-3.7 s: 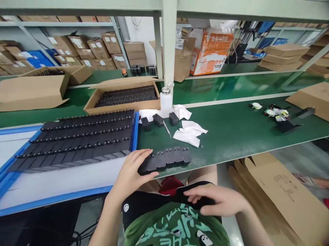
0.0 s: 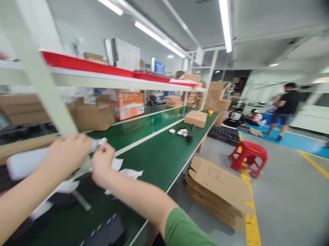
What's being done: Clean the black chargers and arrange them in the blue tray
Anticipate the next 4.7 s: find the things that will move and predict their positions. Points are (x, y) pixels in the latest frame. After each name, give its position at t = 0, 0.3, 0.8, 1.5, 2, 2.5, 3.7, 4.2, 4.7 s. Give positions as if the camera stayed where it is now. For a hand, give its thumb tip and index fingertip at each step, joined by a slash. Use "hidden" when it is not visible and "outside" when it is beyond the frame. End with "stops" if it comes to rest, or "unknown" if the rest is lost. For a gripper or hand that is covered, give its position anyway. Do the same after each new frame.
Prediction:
white cleaning cloth: (102, 143) (100, 139) (81, 145) (111, 237) outside (117, 223) outside (122, 216) (130, 212)
white plastic bottle with metal cap: (46, 159) (62, 155) (82, 163) stops
left hand: (94, 138)/(90, 151) (91, 148)/(86, 142) (87, 159)/(78, 159) outside outside outside outside outside outside/(66, 237)
right hand: (94, 140)/(96, 144) (89, 143)/(95, 140) (80, 147)/(80, 147) outside outside (128, 233)/(108, 230) outside (129, 229)/(114, 224) (134, 226)/(120, 228)

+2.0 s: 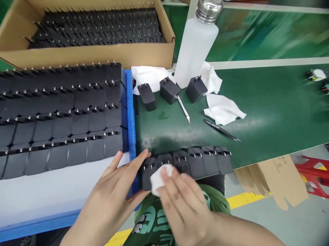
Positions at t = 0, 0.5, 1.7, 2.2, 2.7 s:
white cleaning cloth: (160, 178) (229, 162) (144, 193) (229, 155) (248, 163)
left hand: (145, 183)/(146, 153) (149, 184)/(147, 154) (144, 182)/(148, 154) (145, 186)/(145, 155) (195, 185)/(198, 149)
right hand: (163, 196)/(157, 184) (240, 181)/(232, 171) (156, 220)/(146, 202) (235, 173)/(226, 159) (251, 182)/(243, 177)

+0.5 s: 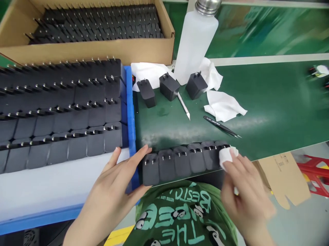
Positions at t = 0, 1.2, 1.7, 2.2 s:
white cleaning cloth: (227, 156) (142, 187) (227, 150) (246, 157)
left hand: (147, 179)/(145, 149) (142, 177)/(146, 149) (143, 182)/(143, 150) (192, 179)/(195, 142)
right hand: (238, 176)/(230, 165) (153, 214)/(144, 197) (233, 168)/(224, 154) (249, 176)/(240, 171)

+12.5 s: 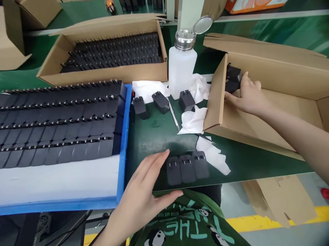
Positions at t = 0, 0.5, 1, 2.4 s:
left hand: (176, 189)/(168, 153) (177, 182)/(168, 155) (178, 176)/(173, 156) (179, 180)/(160, 143)
right hand: (218, 96)/(239, 74) (217, 96)/(229, 85) (193, 184)/(176, 164) (185, 152)/(166, 157)

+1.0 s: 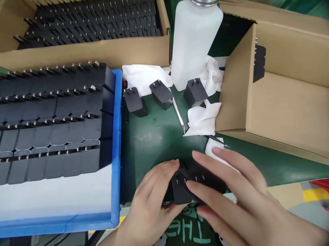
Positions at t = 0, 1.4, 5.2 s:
set of three black chargers: (195, 183) (196, 185) (187, 219)
left hand: (187, 191)/(180, 167) (187, 194)/(164, 151) (154, 181)/(189, 179)
right hand: (212, 214)/(191, 192) (197, 166)/(172, 173) unknown

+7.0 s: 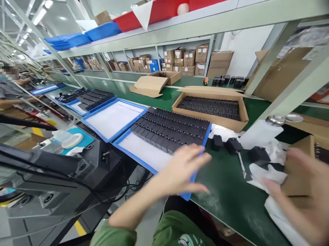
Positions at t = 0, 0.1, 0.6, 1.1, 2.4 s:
row of black chargers: (177, 147) (177, 147) (177, 150) (176, 150) (237, 201)
left hand: (208, 191)/(208, 155) (180, 164)/(180, 136) (173, 157)/(176, 143) (172, 156)/(175, 140) (228, 208)/(227, 186)
right hand: (234, 178)/(249, 148) (204, 171)/(213, 145) (174, 156)/(182, 144) (173, 157)/(181, 144) (233, 209)/(242, 189)

